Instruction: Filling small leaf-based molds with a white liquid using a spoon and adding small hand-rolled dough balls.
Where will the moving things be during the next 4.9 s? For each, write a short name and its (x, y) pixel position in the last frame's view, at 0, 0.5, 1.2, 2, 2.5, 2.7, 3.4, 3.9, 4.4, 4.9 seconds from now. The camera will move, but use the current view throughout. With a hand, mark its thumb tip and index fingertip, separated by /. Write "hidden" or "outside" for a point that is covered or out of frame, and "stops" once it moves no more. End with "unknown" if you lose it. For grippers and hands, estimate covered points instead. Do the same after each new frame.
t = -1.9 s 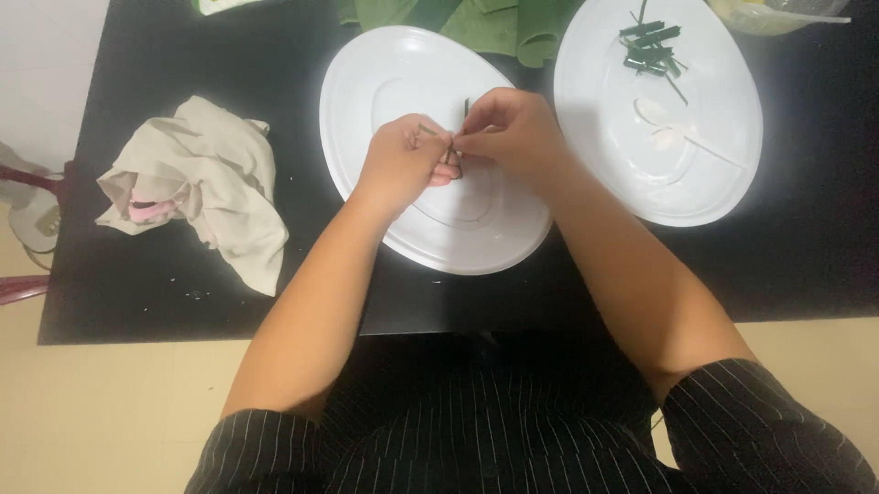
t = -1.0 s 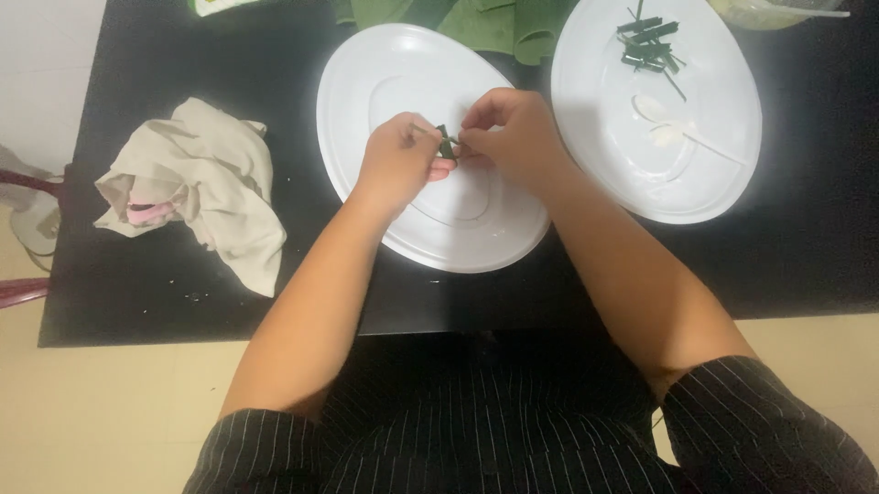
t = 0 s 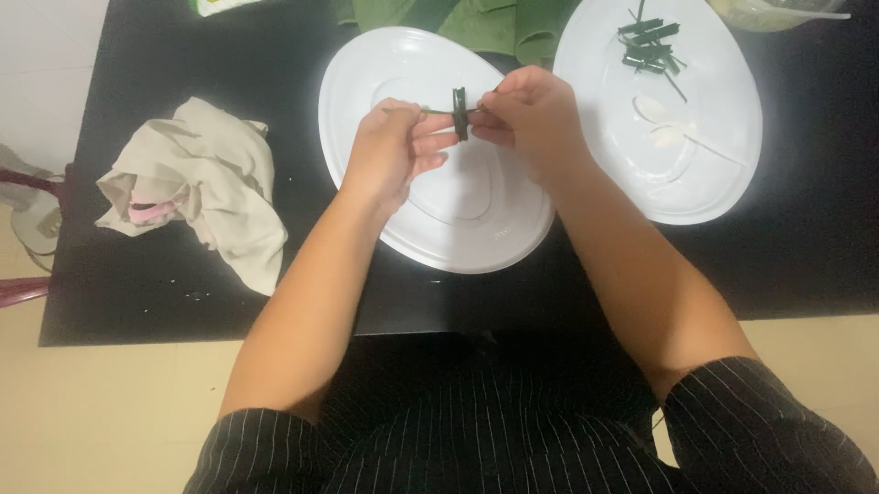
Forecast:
small tied leaf roll: (460, 114) (462, 101) (454, 99) (463, 100) (453, 114) (452, 113) (456, 106) (472, 126) (476, 150) (457, 151)
left hand: (413, 109)/(424, 116) (412, 109)/(409, 116) (401, 108)/(414, 107) (447, 114)/(449, 98) (438, 113)/(447, 114) (437, 114)/(446, 114) (442, 107)/(451, 111) (453, 128)/(457, 132) (455, 148)/(467, 154) (452, 151)/(457, 150)
right hand: (486, 96)/(501, 98) (496, 87)/(497, 91) (462, 104)/(466, 84) (466, 109)/(471, 93) (465, 112)/(473, 102) (466, 114)/(469, 122) (469, 108)/(473, 120) (472, 112)/(470, 108) (459, 139)/(465, 126) (453, 155)/(454, 143)

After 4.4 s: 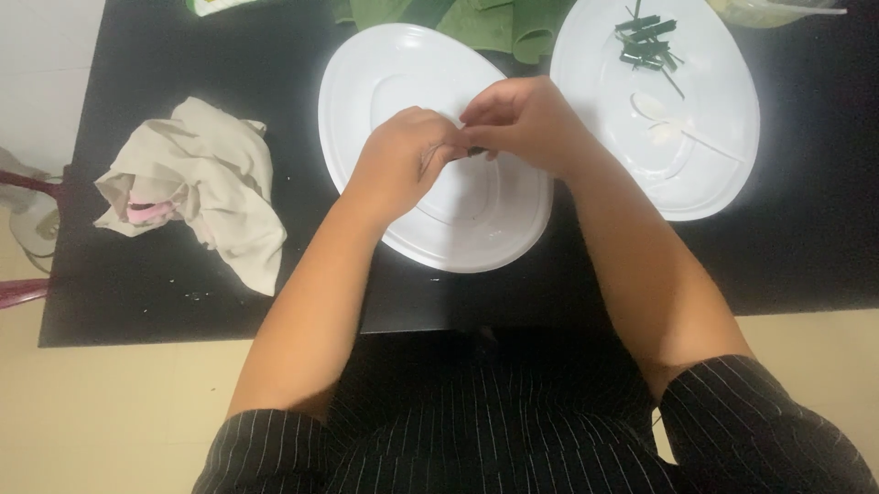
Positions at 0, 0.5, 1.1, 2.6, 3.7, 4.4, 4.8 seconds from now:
small tied leaf roll: (474, 148) (456, 149) (450, 156) (452, 153) (455, 157) (458, 161) (463, 152)
left hand: (453, 147)/(465, 153) (450, 149)/(455, 149) (438, 142)/(445, 125) (445, 136)/(445, 154) (444, 140)/(449, 143) stops
right hand: (457, 137)/(463, 125) (451, 154)/(452, 141) (450, 148)/(458, 116) (474, 130)/(456, 122) (456, 144)/(451, 141) (459, 136)/(454, 136) (471, 122)/(470, 107)

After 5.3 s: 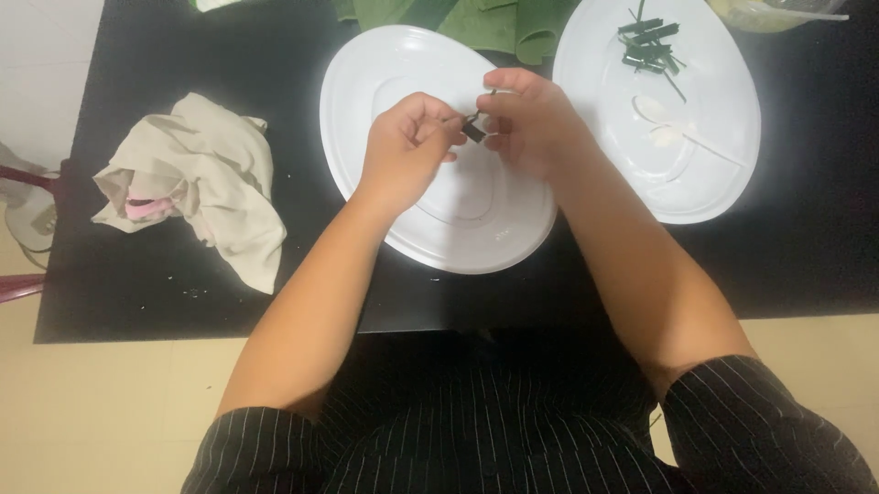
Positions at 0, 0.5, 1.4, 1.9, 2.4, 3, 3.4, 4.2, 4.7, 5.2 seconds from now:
small tied leaf roll: (471, 130) (471, 112) (477, 100) (475, 101) (459, 112) (470, 115) (465, 118) (451, 111) stops
left hand: (455, 123)/(458, 130) (448, 118)/(450, 120) (425, 106)/(429, 118) (425, 109)/(425, 118) (413, 108)/(414, 113) (452, 130)/(458, 125) (451, 131)/(462, 135) (431, 115)/(446, 118) stops
right hand: (479, 101)/(486, 83) (487, 90)/(504, 87) (507, 78)/(524, 74) (495, 85)/(503, 66) (482, 98)/(473, 92) (474, 114)/(474, 98) (473, 117)/(468, 95) (476, 123)/(483, 87) (463, 109)/(463, 107) (464, 101)/(464, 109)

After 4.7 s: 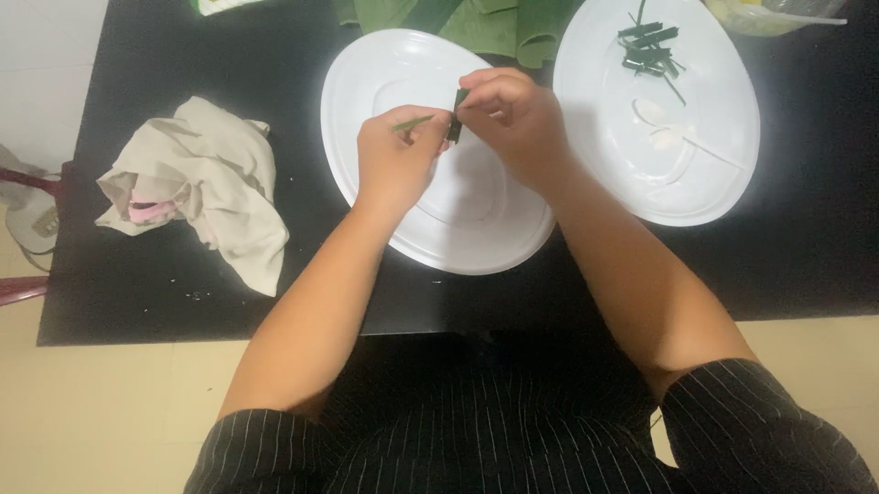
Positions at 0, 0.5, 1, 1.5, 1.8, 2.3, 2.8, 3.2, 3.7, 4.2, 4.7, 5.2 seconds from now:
small tied leaf roll: (457, 115) (456, 113) (453, 105) (465, 115) (557, 56) (710, 46) (702, 29) (651, 15) (641, 18) (631, 20) stops
right hand: (465, 111)/(464, 110) (466, 104)/(465, 112) (471, 96)/(469, 109) (467, 119)/(475, 130) (558, 36)/(565, 85) (709, 37)/(703, 58) (730, 34)/(716, 37) outside/(672, 2) outside (516, 7)/(517, 26) outside/(525, 21) outside

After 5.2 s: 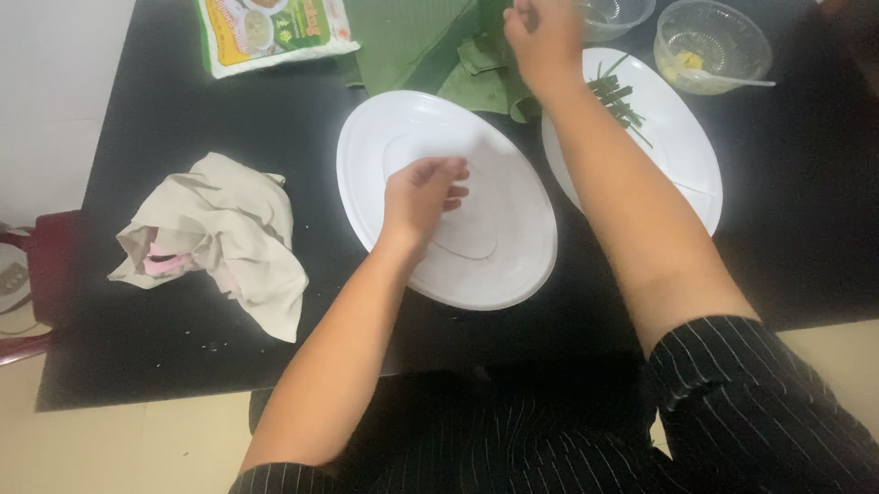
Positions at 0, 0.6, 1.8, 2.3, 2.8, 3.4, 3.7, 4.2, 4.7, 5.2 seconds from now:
small square of banana leaf: (519, 22) (451, 168) (440, 174) (435, 179) (429, 171) (413, 144) (426, 151) (412, 144) (423, 145) (431, 149)
white plastic spoon: (676, 185) (676, 185) (678, 32) hidden hidden (461, 166) (465, 154) (473, 163) (479, 144) (472, 150)
left hand: (458, 162)/(465, 170) (433, 160)/(447, 143) (412, 154)/(438, 154) (408, 158)/(436, 163) (391, 152)/(421, 149) (360, 140)/(408, 122) (358, 137)/(419, 120) (352, 137)/(410, 117) (352, 140)/(396, 128) (359, 143)/(431, 124)
right hand: (516, 11)/(526, 26) (492, 171)/(490, 156) (702, 41)/(702, 42) unknown

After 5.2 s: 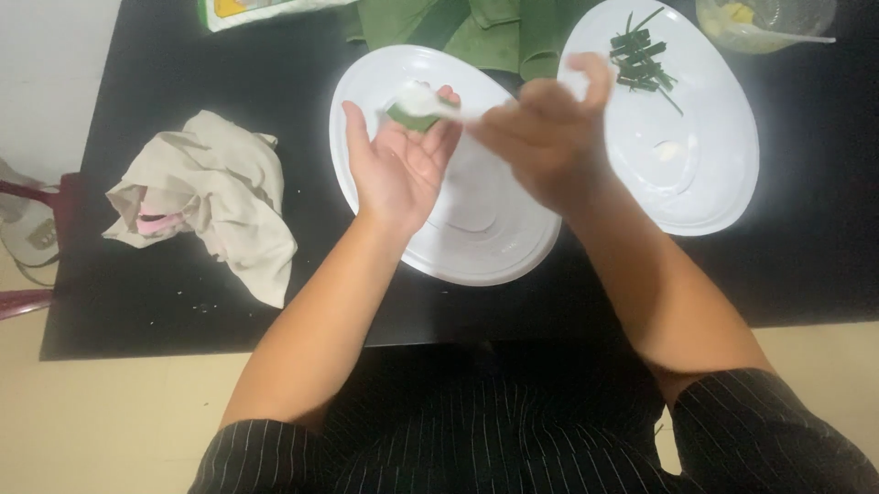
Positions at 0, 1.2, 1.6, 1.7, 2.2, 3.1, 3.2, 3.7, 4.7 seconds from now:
small square of banana leaf: (416, 111) (463, 160) (467, 177) stops
white plastic spoon: (450, 113) hidden hidden (750, 64) (746, 146) (727, 155) (722, 157) (714, 156) (697, 117)
left hand: (342, 104)/(422, 84) (454, 150)/(462, 171) (456, 137)/(435, 104) (456, 138)/(439, 107) (471, 144)/(463, 116) (476, 153)/(474, 126) stops
right hand: (496, 98)/(486, 126) (729, 2)/(741, 14) (823, 15)/(817, 31) (839, 33)/(831, 52) (768, 145)/(756, 155) (761, 165)/(770, 160) (753, 165)/(756, 160) (736, 159)/(739, 160) (711, 122)/(701, 114)

